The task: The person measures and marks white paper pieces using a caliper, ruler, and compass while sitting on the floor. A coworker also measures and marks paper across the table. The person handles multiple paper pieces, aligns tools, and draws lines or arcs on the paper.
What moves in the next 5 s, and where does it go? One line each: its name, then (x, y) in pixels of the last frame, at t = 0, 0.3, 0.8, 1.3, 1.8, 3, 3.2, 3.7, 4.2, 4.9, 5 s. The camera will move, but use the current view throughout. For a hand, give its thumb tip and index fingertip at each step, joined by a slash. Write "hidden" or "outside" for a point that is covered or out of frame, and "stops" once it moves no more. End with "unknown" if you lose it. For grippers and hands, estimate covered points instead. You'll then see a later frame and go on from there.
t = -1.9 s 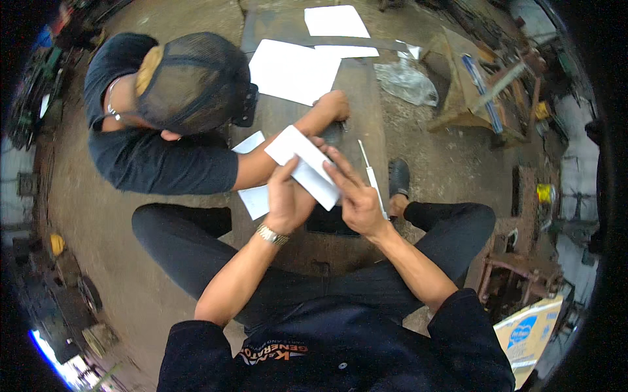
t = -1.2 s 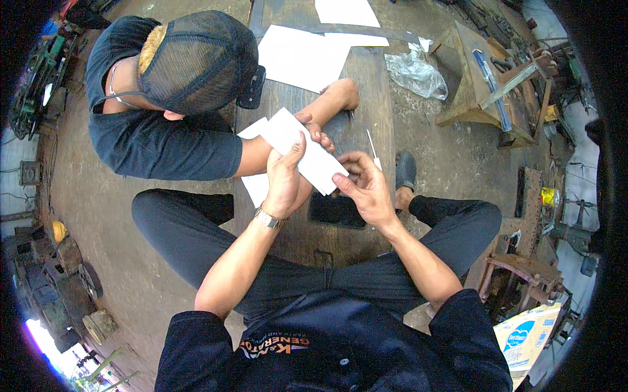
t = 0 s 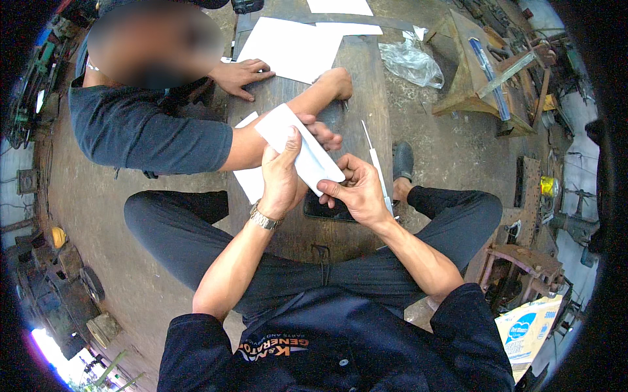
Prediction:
folded white paper strip: (302, 149) (317, 133) (313, 133) (324, 145) (333, 151) (343, 165) (335, 163) (338, 161) (329, 162) (345, 141) (343, 142)
left hand: (297, 129)/(310, 117) (339, 153)/(332, 145) (334, 155)/(331, 149) (339, 164)/(336, 157) (340, 172)/(338, 159) (343, 188)/(341, 171) (340, 185)/(336, 170) (342, 185)/(338, 173) (335, 184)/(330, 170) (321, 157)/(316, 155) (317, 153)/(312, 152)
right hand: (320, 181)/(328, 177) (330, 167)/(339, 165) (338, 163)/(336, 167) (337, 163)/(344, 164) (339, 160)/(349, 159) (353, 143)/(353, 143) (345, 154)/(344, 144) (347, 148)/(350, 160) (352, 141)/(345, 133) (360, 135)/(361, 132) (360, 137)/(361, 133)

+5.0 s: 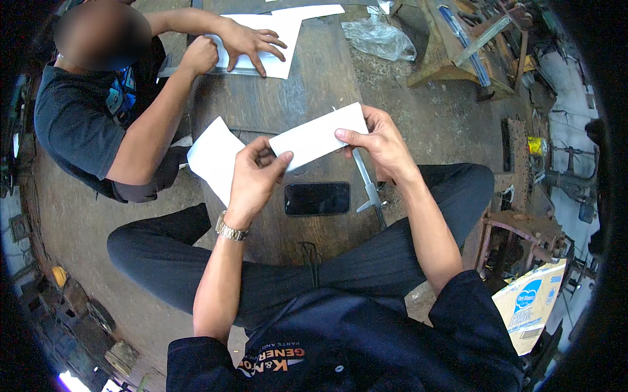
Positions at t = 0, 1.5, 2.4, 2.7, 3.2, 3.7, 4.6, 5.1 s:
folded white paper strip: (318, 136) (267, 126) (324, 122) (321, 122) (319, 122) (319, 122) (319, 121) (316, 114)
steel vernier caliper: (364, 176) (364, 176) (360, 154) (351, 168) (347, 165) (345, 163) (344, 164) (333, 170)
left hand: (291, 153)/(286, 152) (258, 155)/(252, 149) (326, 148)/(325, 136) (326, 149)/(326, 136) (325, 150)/(326, 135) (324, 151)/(327, 137) (321, 155)/(328, 137) (337, 150)/(334, 137)
right hand: (336, 129)/(337, 124) (402, 89)/(398, 93) (356, 149)/(362, 140) (344, 157)/(342, 143) (341, 158)/(337, 145) (341, 158)/(337, 147) (342, 157)/(338, 147) (327, 136)/(326, 129)

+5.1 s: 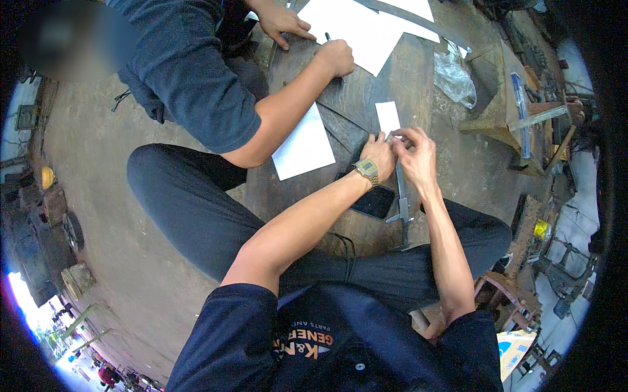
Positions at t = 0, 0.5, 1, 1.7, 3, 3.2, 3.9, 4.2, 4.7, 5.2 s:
metal divider compass: (339, 125) (339, 125) (325, 117) (325, 120) (383, 141) (416, 141) (467, 133) (475, 123) (482, 136) (465, 133)
left hand: (391, 160)/(391, 147) (396, 167)/(398, 148) (385, 167)/(387, 144) (384, 163)/(389, 144) (385, 164)/(391, 143) (382, 163)/(388, 143) (381, 158)/(390, 143) (375, 167)/(389, 142) (375, 167)/(390, 141) (379, 161)/(390, 143)
right hand: (397, 144)/(397, 136) (347, 148)/(347, 139) (339, 141)/(342, 135) (338, 150)/(339, 142) (408, 149)/(401, 143) (437, 163)/(428, 163) (459, 150)/(454, 140) (456, 135)/(464, 133) (450, 136)/(461, 130) (425, 124)/(440, 117)

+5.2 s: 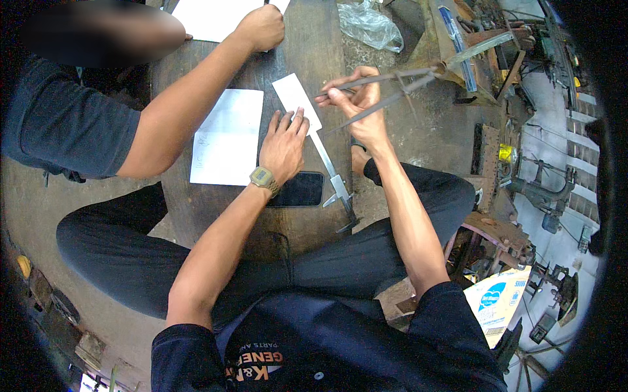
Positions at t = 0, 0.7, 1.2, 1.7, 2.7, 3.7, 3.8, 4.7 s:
metal divider compass: (383, 89) (347, 86) (347, 85) (347, 85) (344, 80) stops
right hand: (332, 90)/(350, 76) (302, 88)/(316, 80) (302, 87)/(318, 80) (303, 88)/(318, 79) (302, 85)/(314, 77) stops

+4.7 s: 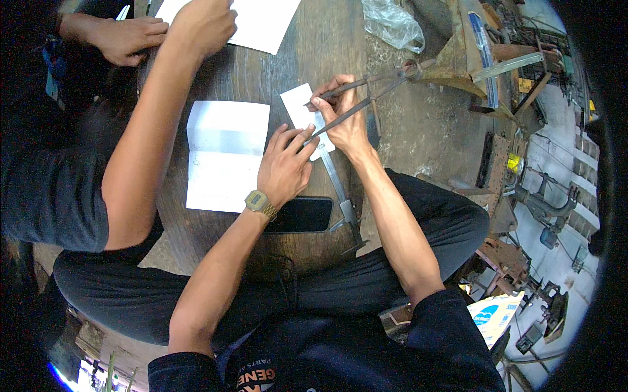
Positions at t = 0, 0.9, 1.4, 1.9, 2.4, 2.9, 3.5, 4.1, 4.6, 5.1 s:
metal divider compass: (363, 93) (360, 85) (343, 92) (359, 105) (358, 98) (343, 92) (355, 101) (373, 108) stops
right hand: (316, 98)/(330, 86) (312, 97)/(328, 84) (311, 105)/(317, 93) (313, 105)/(322, 95) (323, 102)/(329, 91) (314, 96)/(319, 83) (320, 101)/(329, 94) (327, 103)/(338, 98) stops

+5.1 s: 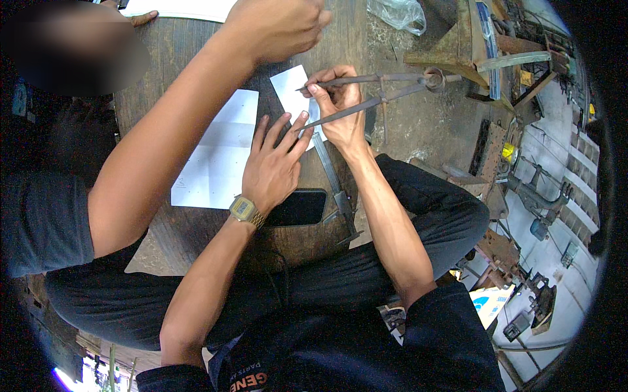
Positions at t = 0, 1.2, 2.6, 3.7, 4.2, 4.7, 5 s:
folded white paper strip: (295, 102) (295, 102) (295, 102) (295, 112) stops
steel vernier caliper: (331, 174) (331, 174) (328, 193) stops
metal divider compass: (373, 90) (355, 76) (336, 74) (324, 78) (323, 87) (329, 99) (320, 95)
right hand: (311, 84)/(325, 78) (308, 85)/(313, 80) (304, 80)/(308, 78) (297, 83)/(303, 78) (307, 87)/(310, 84) stops

